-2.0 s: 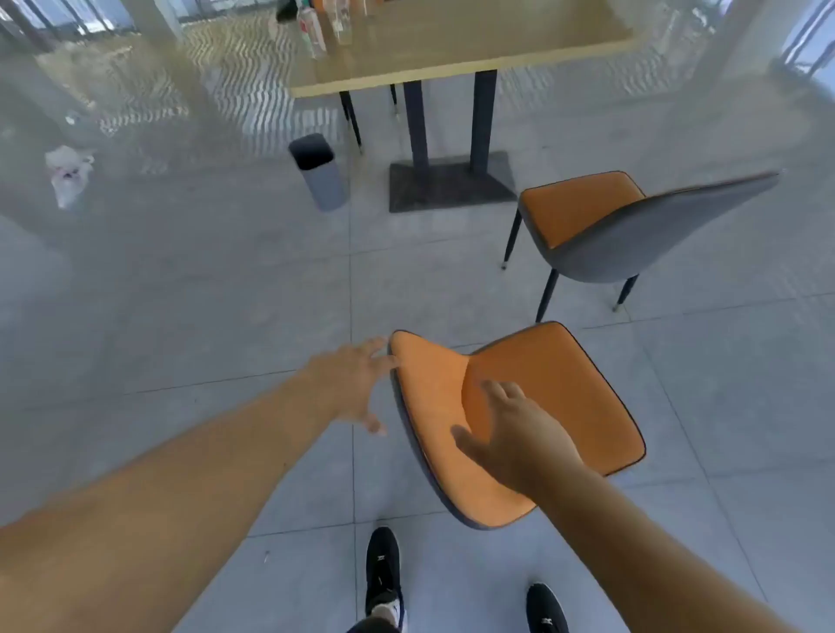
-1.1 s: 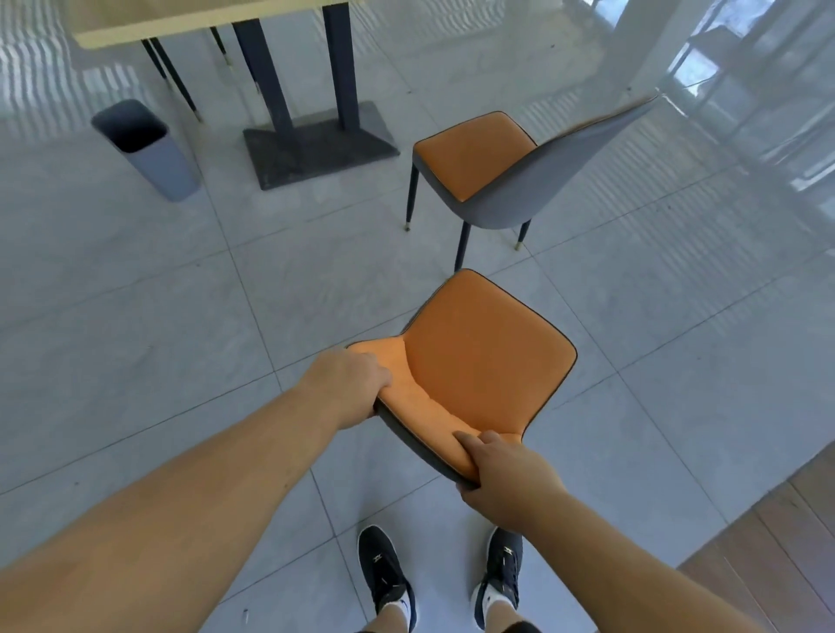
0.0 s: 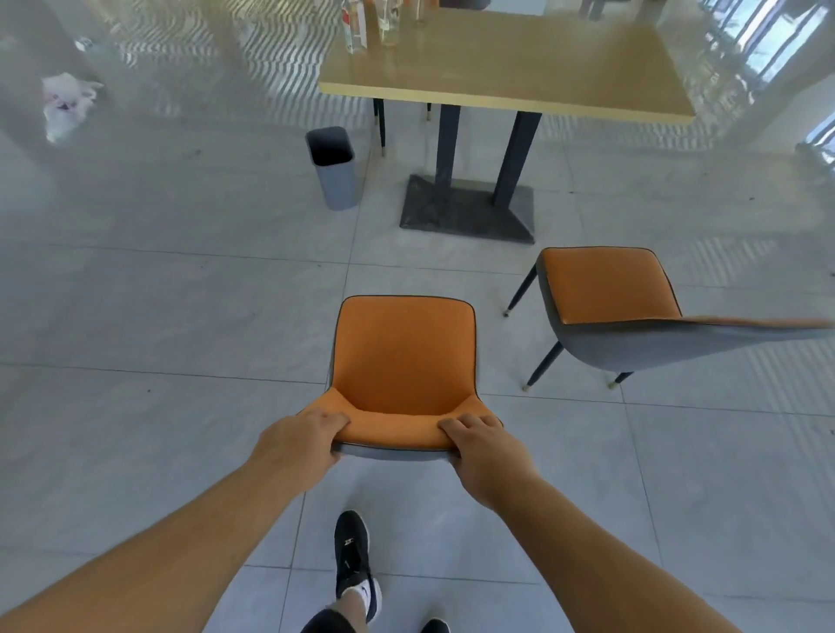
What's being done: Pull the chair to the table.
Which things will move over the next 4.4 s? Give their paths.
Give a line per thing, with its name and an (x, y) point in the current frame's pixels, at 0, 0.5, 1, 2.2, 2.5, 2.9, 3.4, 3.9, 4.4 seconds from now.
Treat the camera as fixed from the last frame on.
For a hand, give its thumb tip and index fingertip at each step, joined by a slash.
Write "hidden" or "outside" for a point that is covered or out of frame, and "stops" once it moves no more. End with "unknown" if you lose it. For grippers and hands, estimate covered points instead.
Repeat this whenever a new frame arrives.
orange chair with gray back: (403, 378) (407, 286) (425, 221) (433, 188) (433, 188) (433, 188) (433, 188) (433, 188) (440, 175)
orange chair with gray back: (626, 313) (626, 313) (626, 313) (626, 313) (626, 313) (644, 311) (605, 244) (584, 180) (593, 176)
left hand: (343, 444)/(346, 414) (357, 304)/(360, 285) (386, 211)/(389, 198) (669, 164)/(659, 162) (772, 301)/(740, 290) (732, 337)/(719, 322) (643, 242)/(642, 227) (603, 168)/(604, 158) (548, 156)/(536, 145)
right hand: (446, 448)/(440, 423) (440, 315)/(437, 303) (457, 215)/(453, 209) (730, 204)/(739, 197) (827, 328)/(821, 307) (793, 342)/(781, 315) (704, 248)/(702, 240) (664, 172)/(662, 162) (625, 175)/(615, 168)

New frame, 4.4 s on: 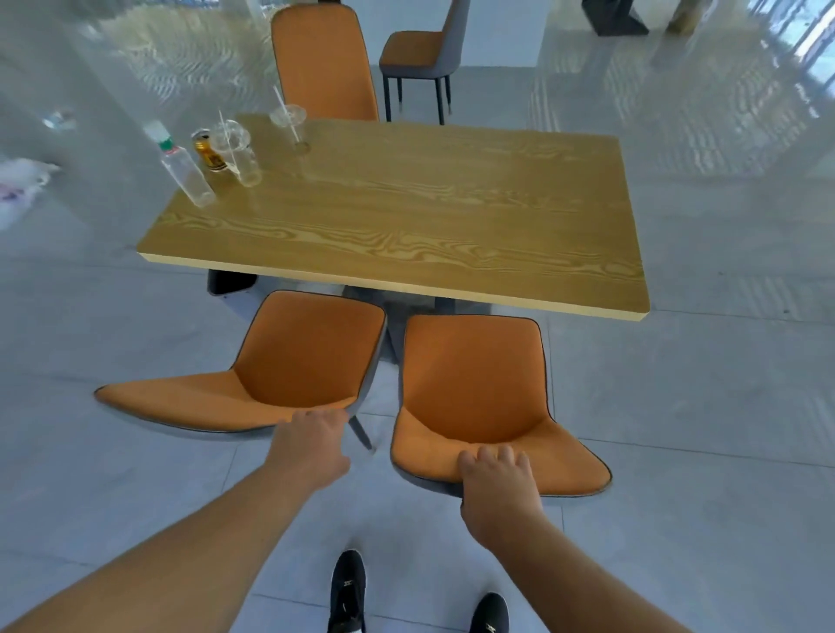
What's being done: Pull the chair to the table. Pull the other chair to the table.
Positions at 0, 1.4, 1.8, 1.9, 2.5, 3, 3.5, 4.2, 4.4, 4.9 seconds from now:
orange chair with gray back: (287, 372) (276, 374) (274, 370) (269, 364) stops
orange chair with gray back: (483, 405) (447, 404) (438, 401) (455, 395) stops
left hand: (350, 453)/(347, 418) (271, 439)/(268, 434) (286, 442)/(282, 430) (306, 426)/(301, 403) unknown
right hand: (475, 492)/(471, 461) (407, 477)/(404, 471) (386, 480)/(393, 463) (365, 471)/(391, 441) unknown

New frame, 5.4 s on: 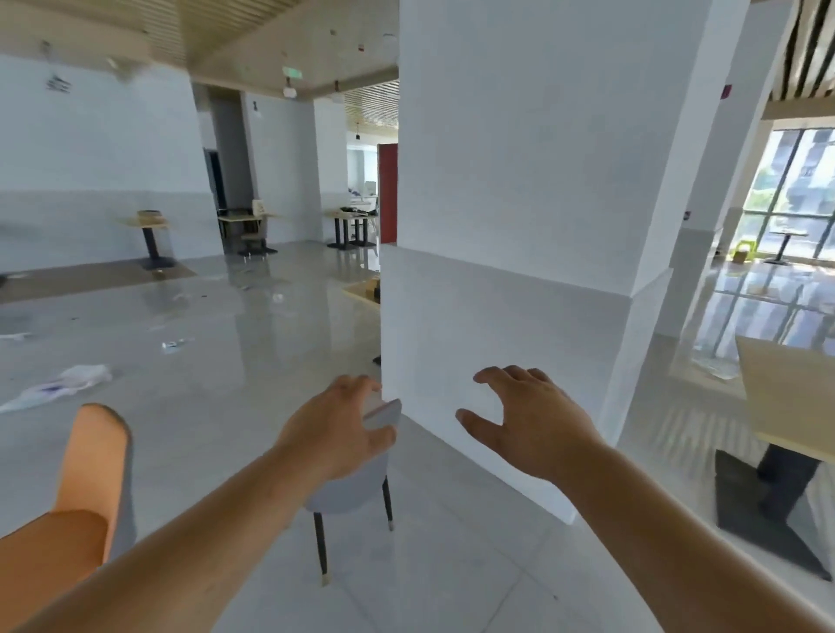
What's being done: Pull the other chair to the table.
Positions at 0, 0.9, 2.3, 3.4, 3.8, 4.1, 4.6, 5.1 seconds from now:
orange chair with gray back: (352, 483) (352, 483) (253, 602) outside outside outside stops
orange chair with gray back: (72, 522) (72, 522) (72, 522) (72, 522) (72, 522) (72, 522) (72, 522) (55, 511)
left hand: (397, 423)/(375, 380) (370, 405)/(351, 399) (317, 524)/(314, 522) outside outside outside (89, 435)/(47, 447) (134, 405)/(106, 423)
right hand: (461, 408)/(477, 375) (400, 383)/(399, 377) (327, 488)/(312, 487) outside outside (5, 610)/outside (92, 419)/(74, 419) (114, 393)/(85, 405)

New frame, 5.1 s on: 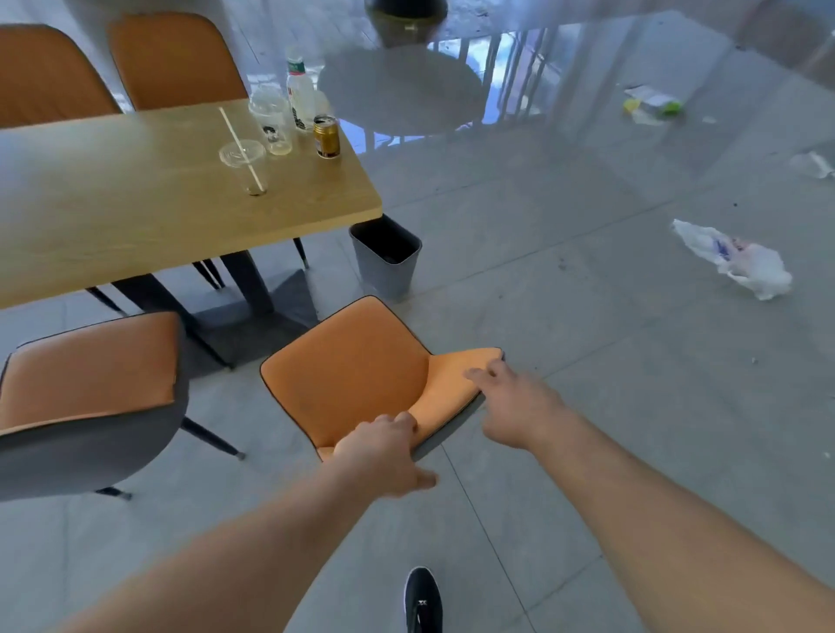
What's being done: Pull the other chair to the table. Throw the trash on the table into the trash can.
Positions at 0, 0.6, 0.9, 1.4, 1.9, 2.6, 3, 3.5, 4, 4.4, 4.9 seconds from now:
orange chair with gray back: (91, 405) (91, 405) (91, 405) (63, 411) (52, 410) (81, 386) stops
orange chair with gray back: (378, 378) (329, 361) (286, 340) (268, 336) (240, 345) (283, 347) stops
left hand: (439, 476)/(412, 428) (270, 428)/(290, 407) (191, 390)/(217, 372) outside (30, 435)/(30, 444) (153, 141)/(125, 92) (462, 11)/outside outside outside outside outside
right hand: (497, 413)/(471, 370) (362, 403)/(361, 375) (290, 374)/(303, 348) (193, 394)/(197, 379) (167, 421)/(148, 412) (209, 141)/(256, 105) (543, 7)/outside outside outside outside outside

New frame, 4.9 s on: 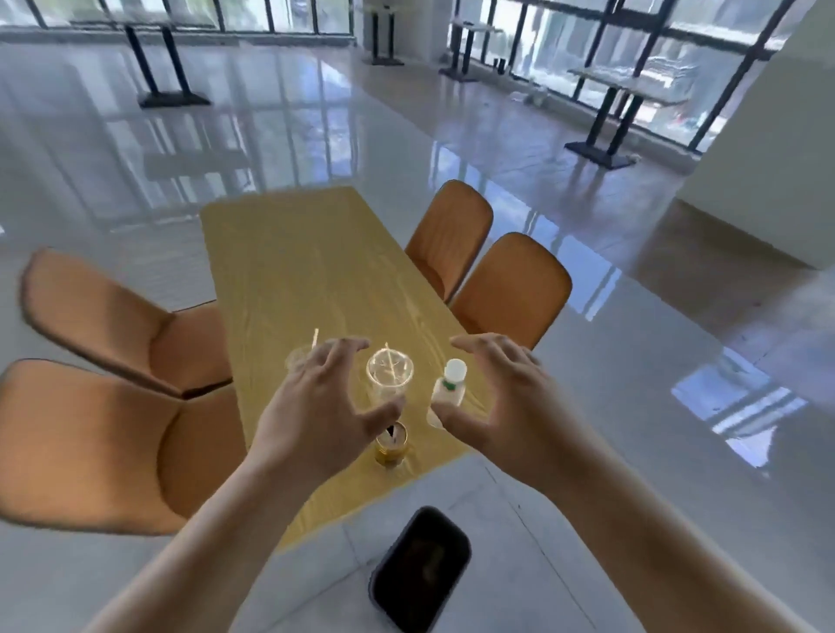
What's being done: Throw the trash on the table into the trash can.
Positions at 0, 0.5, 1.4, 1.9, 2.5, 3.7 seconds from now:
clear plastic bottle with white cap: (446, 395) (446, 395) (479, 427) (488, 519) (457, 520) (457, 520)
gold drink can: (390, 444) (390, 444) (410, 467) (434, 572) hidden hidden
clear dome-lid cup with straw: (389, 375) (389, 375) (389, 375) (389, 375) (389, 375) (426, 433)
clear flat-lid cup with straw: (305, 360) (305, 360) (305, 360) (305, 360) (305, 360) (375, 481)
left hand: (406, 394)/(366, 335) (426, 399)/(377, 360) (436, 471)/(411, 455) (460, 575)/(425, 553) (405, 466)/(348, 451) (400, 497)/(355, 465)
right hand: (432, 402)/(451, 337) (463, 383)/(462, 339) (473, 437)/(467, 422) (479, 527)/(477, 506) (456, 434)/(450, 390) (426, 455)/(419, 410)

